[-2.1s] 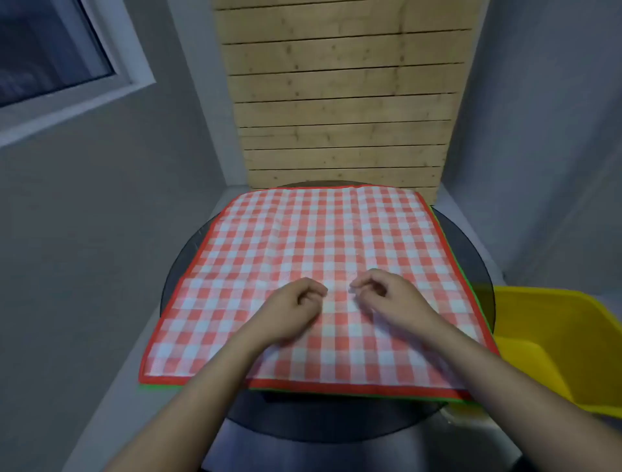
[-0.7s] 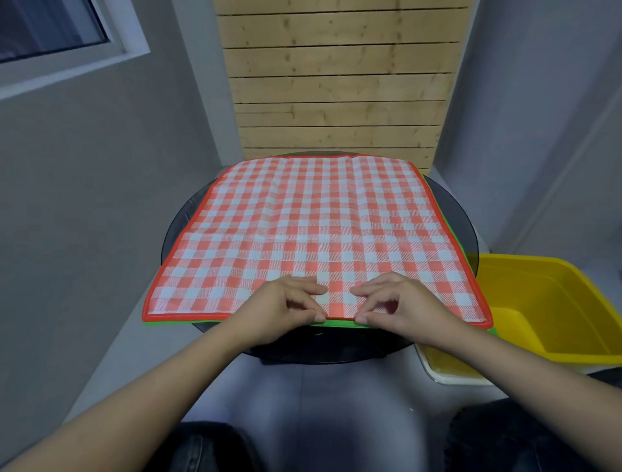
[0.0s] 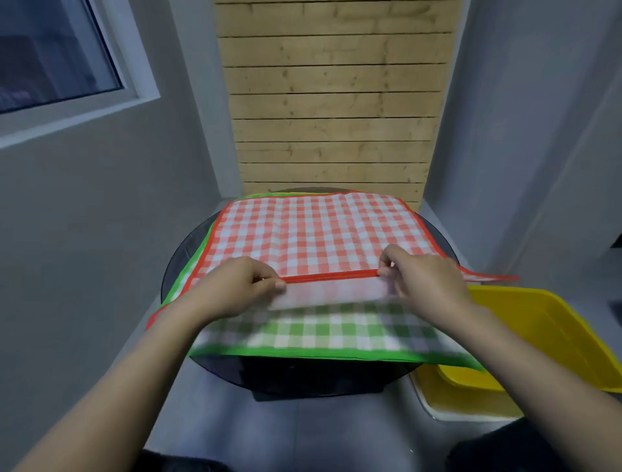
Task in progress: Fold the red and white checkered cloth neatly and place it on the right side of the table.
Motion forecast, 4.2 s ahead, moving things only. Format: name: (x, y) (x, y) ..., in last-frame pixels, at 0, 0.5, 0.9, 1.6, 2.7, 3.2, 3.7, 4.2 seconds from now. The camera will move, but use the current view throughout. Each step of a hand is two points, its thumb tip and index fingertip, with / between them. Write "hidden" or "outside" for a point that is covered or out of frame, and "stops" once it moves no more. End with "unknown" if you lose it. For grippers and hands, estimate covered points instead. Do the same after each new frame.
red and white checkered cloth: (321, 253) (320, 274) (314, 277) (322, 276) (305, 271) (309, 270) (308, 270) (312, 280)
left hand: (285, 279)/(281, 294) (278, 256)/(267, 270) (278, 251)/(275, 254) (321, 273)/(320, 259) (323, 286)/(318, 258) (287, 288)/(283, 264) (260, 289)/(255, 269) (276, 227)/(276, 222)
right hand: (380, 259)/(382, 260) (365, 228)/(359, 233) (354, 247)/(349, 252) (346, 245)/(345, 249) (374, 273)/(377, 250) (322, 283)/(318, 260) (318, 277)/(315, 263) (315, 257)/(319, 257)

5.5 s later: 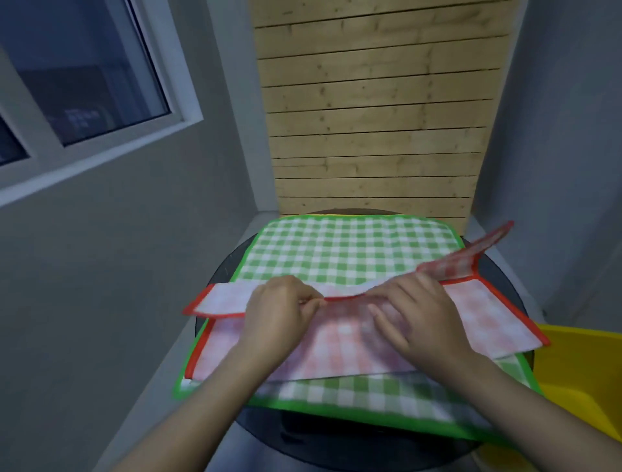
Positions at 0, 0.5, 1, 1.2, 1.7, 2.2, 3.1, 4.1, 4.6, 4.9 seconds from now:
red and white checkered cloth: (345, 321) (349, 331) (354, 334) (354, 334) (369, 330) (378, 330) (359, 332) (404, 325) (417, 325) (414, 321)
left hand: (322, 294)/(324, 297) (331, 367)/(329, 368) (330, 374)/(317, 379) (322, 342)/(319, 326) (313, 327)/(298, 294) (255, 327)/(251, 300) (231, 302)/(218, 301) (351, 251)/(337, 271) (379, 274)/(368, 295) (372, 286)/(374, 282)
right hand: (372, 299)/(370, 295) (368, 360)/(367, 354) (367, 379)/(365, 372) (366, 381)/(366, 373) (335, 325)/(328, 309) (315, 320)/(312, 292) (285, 344)/(291, 297) (385, 318)/(377, 314) (383, 346)/(390, 303) (384, 347)/(390, 324)

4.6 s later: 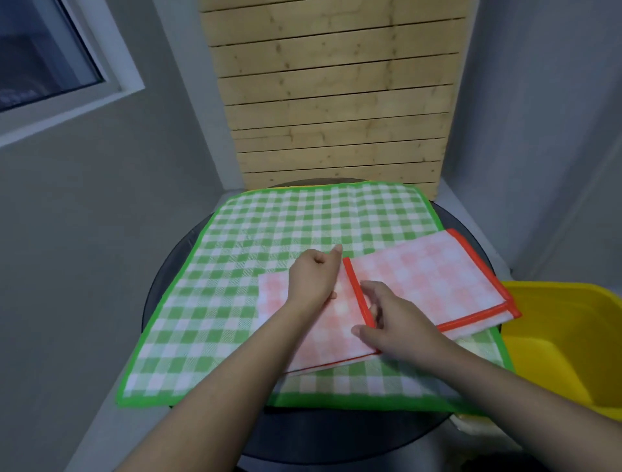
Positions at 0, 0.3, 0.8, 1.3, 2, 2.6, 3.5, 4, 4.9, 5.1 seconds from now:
red and white checkered cloth: (384, 297) (381, 293) (349, 288) (344, 289) (350, 292) (349, 287) (356, 321) (356, 326) (348, 328) (350, 329)
left hand: (342, 246)/(331, 269) (337, 259)/(340, 255) (304, 280)/(294, 292) (355, 318)/(329, 275) (322, 286)/(316, 284) (305, 255)/(295, 266) (318, 277)/(315, 278) (331, 305)/(328, 277) (320, 323)/(311, 286) (320, 327)/(309, 287)
right hand: (348, 323)/(354, 276) (349, 324)/(356, 299) (391, 279)/(368, 261) (358, 285)/(351, 261) (384, 279)/(389, 293) (384, 258)/(398, 266) (385, 276)/(382, 273) (366, 313)/(364, 276) (371, 325)/(384, 276) (368, 325)/(384, 277)

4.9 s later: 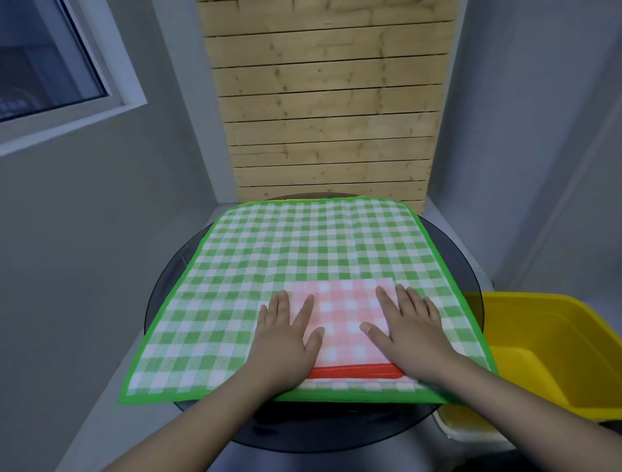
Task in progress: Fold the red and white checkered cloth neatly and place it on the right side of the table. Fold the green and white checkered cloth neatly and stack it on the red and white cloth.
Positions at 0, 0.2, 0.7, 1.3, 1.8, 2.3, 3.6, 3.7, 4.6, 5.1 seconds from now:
red and white checkered cloth: (345, 328) (346, 330) (345, 326) (290, 299) (284, 300) (245, 334) (365, 273) (381, 260) (434, 229) (440, 234)
green and white checkered cloth: (311, 268) (311, 268) (311, 268) (311, 268) (302, 250) (286, 274) (266, 300) stops
left hand: (319, 324)/(309, 290) (318, 327)/(307, 291) (305, 316)/(303, 290) (214, 283)/(193, 280) (203, 284)/(178, 271) (155, 321)/(125, 307) (323, 273)/(312, 252) (337, 262)/(326, 236) (427, 241)/(409, 227) (399, 263)/(389, 251)
right hand: (367, 323)/(378, 281) (364, 323)/(377, 282) (355, 313)/(393, 286) (301, 286)/(323, 239) (295, 287)/(310, 245) (256, 313)/(272, 271) (381, 258)/(399, 229) (394, 250)/(412, 224) (440, 237)/(443, 224) (410, 260)/(405, 252)

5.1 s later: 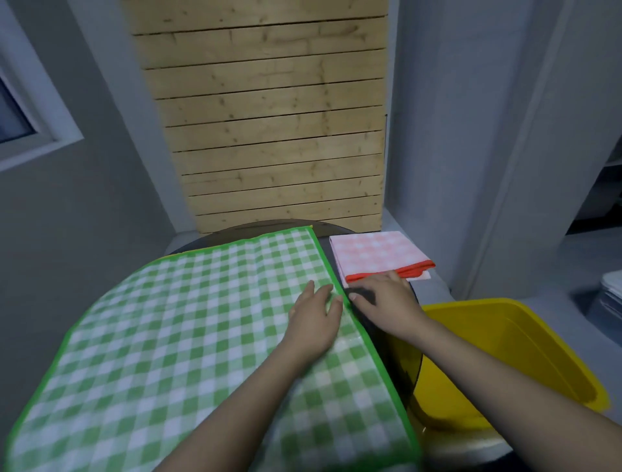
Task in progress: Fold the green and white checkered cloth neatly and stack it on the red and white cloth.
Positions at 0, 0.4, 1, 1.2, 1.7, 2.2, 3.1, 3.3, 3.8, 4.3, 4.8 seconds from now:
green and white checkered cloth: (224, 336) (224, 336) (224, 338) (226, 340) (216, 345) (200, 345) (223, 311) (226, 311) (216, 313) (219, 314) (209, 313)
left hand: (338, 294)/(331, 281) (282, 399)/(284, 371) (274, 405)/(267, 359) (276, 423)/(278, 385) outside/(305, 402) (263, 392)/(270, 431) (131, 380)/(54, 408) (127, 337)/(63, 350) (173, 294)/(160, 309) (178, 307)/(169, 315) (234, 333)/(225, 304)
right hand: (349, 290)/(346, 281) (328, 368)/(337, 333) (310, 350)/(310, 330) (309, 351)/(308, 349) (331, 356)/(318, 338) (342, 319)/(314, 318) (283, 239)/(293, 261) (296, 245)/(299, 264) (303, 284)/(314, 268) (308, 292)/(306, 277) (304, 291)/(306, 280)

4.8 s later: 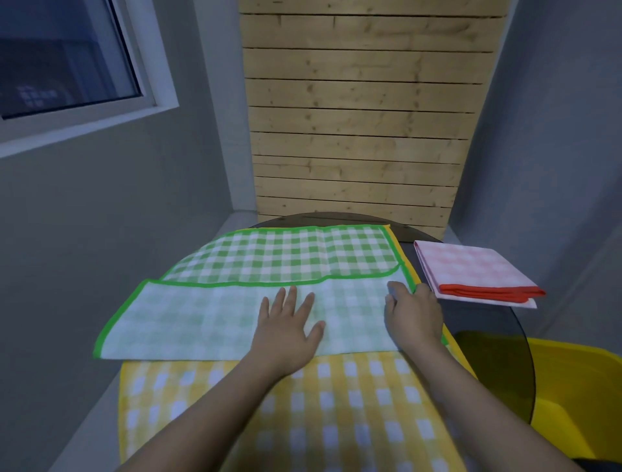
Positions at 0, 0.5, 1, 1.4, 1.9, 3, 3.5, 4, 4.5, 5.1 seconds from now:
green and white checkered cloth: (282, 292) (285, 290) (285, 290) (289, 291) (285, 291) (295, 302) (295, 304) (295, 301) (294, 311) (297, 347)
left hand: (321, 318)/(311, 288) (320, 320)/(311, 285) (315, 315)/(309, 286) (250, 325)/(250, 297) (231, 322)/(229, 298) (264, 232)/(257, 223) (269, 234)/(259, 223) (254, 211)/(249, 221) (244, 223)/(227, 236) (229, 352)/(237, 347)
right hand: (393, 292)/(393, 280) (343, 320)/(345, 293) (357, 314)/(356, 289) (329, 327)/(325, 299) (307, 309)/(321, 304) (325, 227)/(328, 223) (323, 224)/(326, 226) (327, 205)/(329, 200) (357, 216)/(366, 217) (382, 333)/(382, 332)

